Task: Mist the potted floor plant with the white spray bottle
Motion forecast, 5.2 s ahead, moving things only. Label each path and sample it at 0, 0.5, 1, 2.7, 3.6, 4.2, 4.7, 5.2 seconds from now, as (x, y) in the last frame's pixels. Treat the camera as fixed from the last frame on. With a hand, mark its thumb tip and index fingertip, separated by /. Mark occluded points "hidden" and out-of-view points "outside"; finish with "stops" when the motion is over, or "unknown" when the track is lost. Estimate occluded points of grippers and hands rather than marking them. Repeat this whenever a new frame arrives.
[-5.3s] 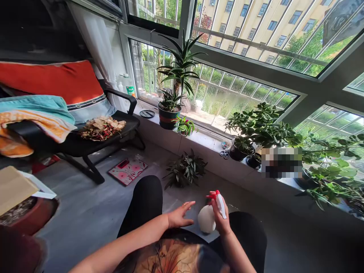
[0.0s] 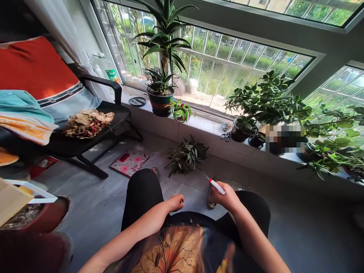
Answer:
white spray bottle with red nozzle: (221, 194) (233, 194) (237, 203) (223, 192) (206, 182) (199, 187) (203, 193) (209, 199)
right hand: (214, 188)/(217, 193) (223, 176)/(224, 182) (229, 177)/(229, 180) (216, 170)/(216, 175) (194, 159)/(198, 164) (187, 172)/(192, 176) (197, 187)/(200, 191) (202, 190)/(204, 194)

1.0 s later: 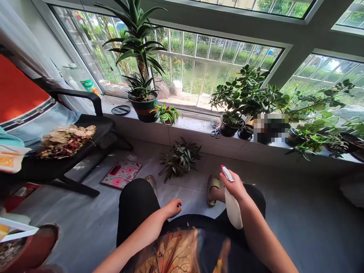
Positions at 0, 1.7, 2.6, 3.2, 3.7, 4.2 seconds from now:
white spray bottle with red nozzle: (231, 199) (217, 190) (199, 183) (193, 189) (198, 195) (206, 199)
right hand: (221, 174)/(221, 177) (207, 170)/(209, 174) (185, 162)/(189, 167) (179, 176)/(184, 179) (191, 190)/(195, 192) (198, 191)/(200, 194)

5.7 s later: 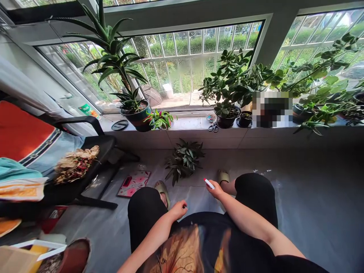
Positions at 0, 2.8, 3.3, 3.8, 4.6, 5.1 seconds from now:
white spray bottle with red nozzle: (213, 190) (268, 168) (208, 182) (206, 178) (208, 175) (198, 168)
left hand: (185, 209)/(187, 207) (163, 197)/(166, 192) (153, 194)/(156, 189) (154, 189)/(157, 186) (172, 187)/(175, 185) (180, 166)/(184, 160)
right hand: (207, 187)/(209, 187) (272, 152)/(269, 144) (202, 179)/(204, 181) (202, 174)/(202, 178) (196, 164)/(198, 168) (185, 159)/(190, 162)

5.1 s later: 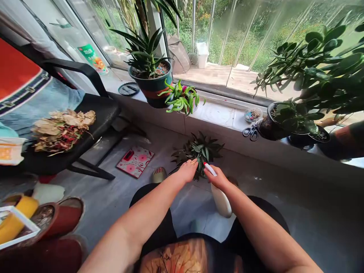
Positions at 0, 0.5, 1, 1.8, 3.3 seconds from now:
white spray bottle with red nozzle: (218, 192) (213, 182) (211, 186) stops
right hand: (203, 170)/(207, 174) (200, 165)/(204, 169) (197, 168)/(202, 172) (196, 166)/(199, 170) (197, 167)/(199, 171)

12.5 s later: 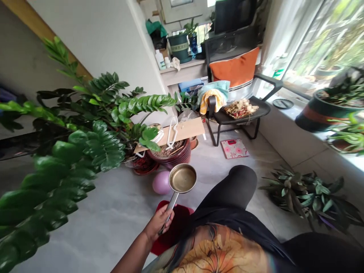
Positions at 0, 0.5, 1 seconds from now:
small metal saucepan: (182, 180) (262, 135) (362, 186)
left hand: (174, 208)/(176, 207) (253, 163)/(244, 160) (345, 211)/(320, 205)

